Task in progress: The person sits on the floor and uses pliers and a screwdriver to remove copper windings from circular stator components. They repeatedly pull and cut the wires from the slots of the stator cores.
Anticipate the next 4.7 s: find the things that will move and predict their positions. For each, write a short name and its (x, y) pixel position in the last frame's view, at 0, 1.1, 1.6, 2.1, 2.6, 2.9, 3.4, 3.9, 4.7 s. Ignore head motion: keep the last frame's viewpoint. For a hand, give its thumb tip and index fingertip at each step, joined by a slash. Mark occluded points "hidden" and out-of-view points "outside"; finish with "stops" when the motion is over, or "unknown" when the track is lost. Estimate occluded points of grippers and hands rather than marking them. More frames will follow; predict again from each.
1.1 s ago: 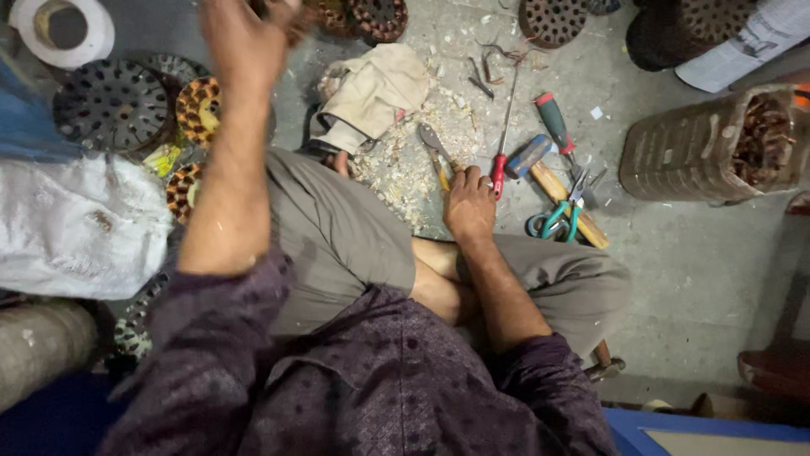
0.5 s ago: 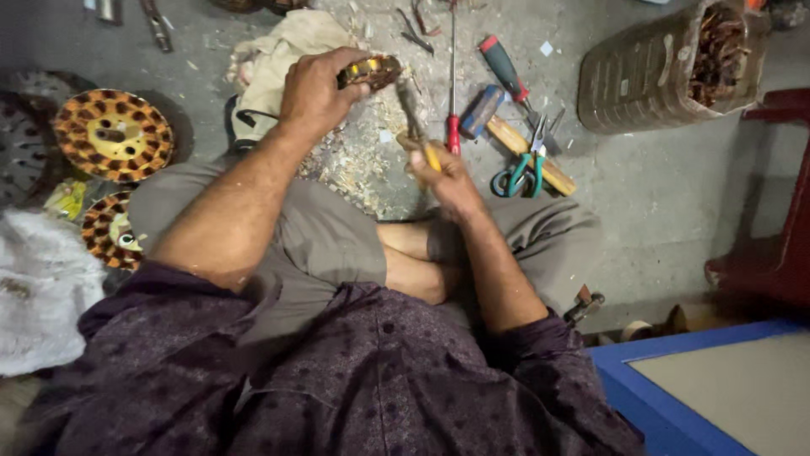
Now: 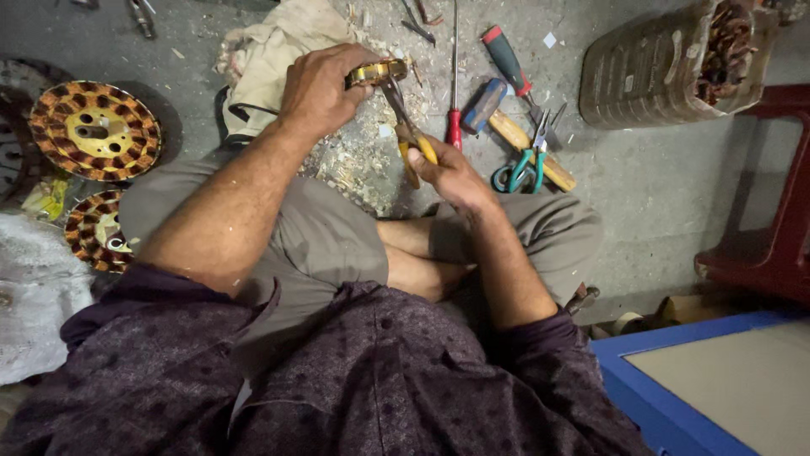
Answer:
copper-wound stator core: (375, 73) (363, 68) (362, 65) (360, 76) (370, 60) (371, 57) (378, 63) (371, 62) (375, 54)
yellow-handled pliers: (406, 127) (392, 119) (393, 108) (390, 123) (404, 102) (400, 108) (402, 107) (398, 102) (412, 104)
left hand: (367, 91)/(376, 65) (359, 89)/(369, 52) (360, 88)/(365, 54) (361, 84)/(367, 59) (357, 82)/(364, 43) (362, 82)/(368, 42) (364, 87)/(376, 45) (365, 85)/(370, 47) (364, 80)/(375, 35)
right hand: (409, 156)/(400, 131) (383, 148)/(400, 141) (383, 130)/(399, 129) (378, 135)/(401, 144) (399, 125)/(412, 128) (400, 139)/(406, 133) (401, 129)/(420, 112) (389, 121)/(405, 124) (409, 129)/(405, 119)

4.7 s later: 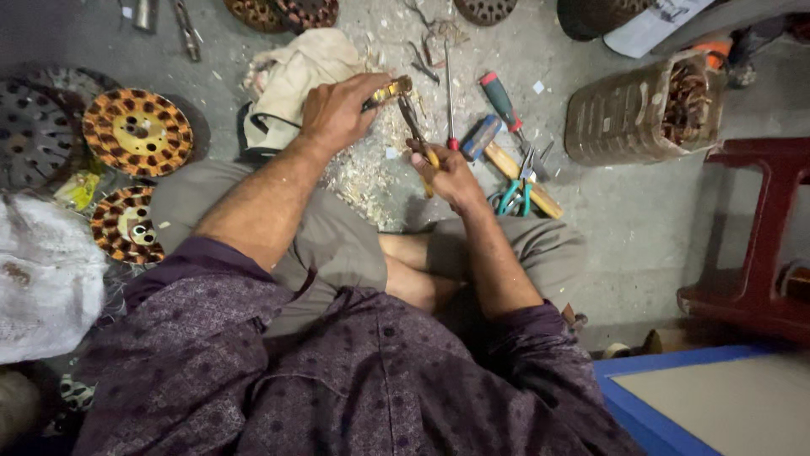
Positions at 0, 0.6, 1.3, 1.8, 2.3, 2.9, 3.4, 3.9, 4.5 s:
right hand: (412, 158)/(409, 150) (413, 158)/(414, 149) (398, 165)/(411, 159) (402, 156)/(424, 158) (409, 168)/(411, 159) (408, 158)/(427, 141) (400, 157)/(416, 159) (406, 157)/(417, 167) (409, 168)/(410, 153)

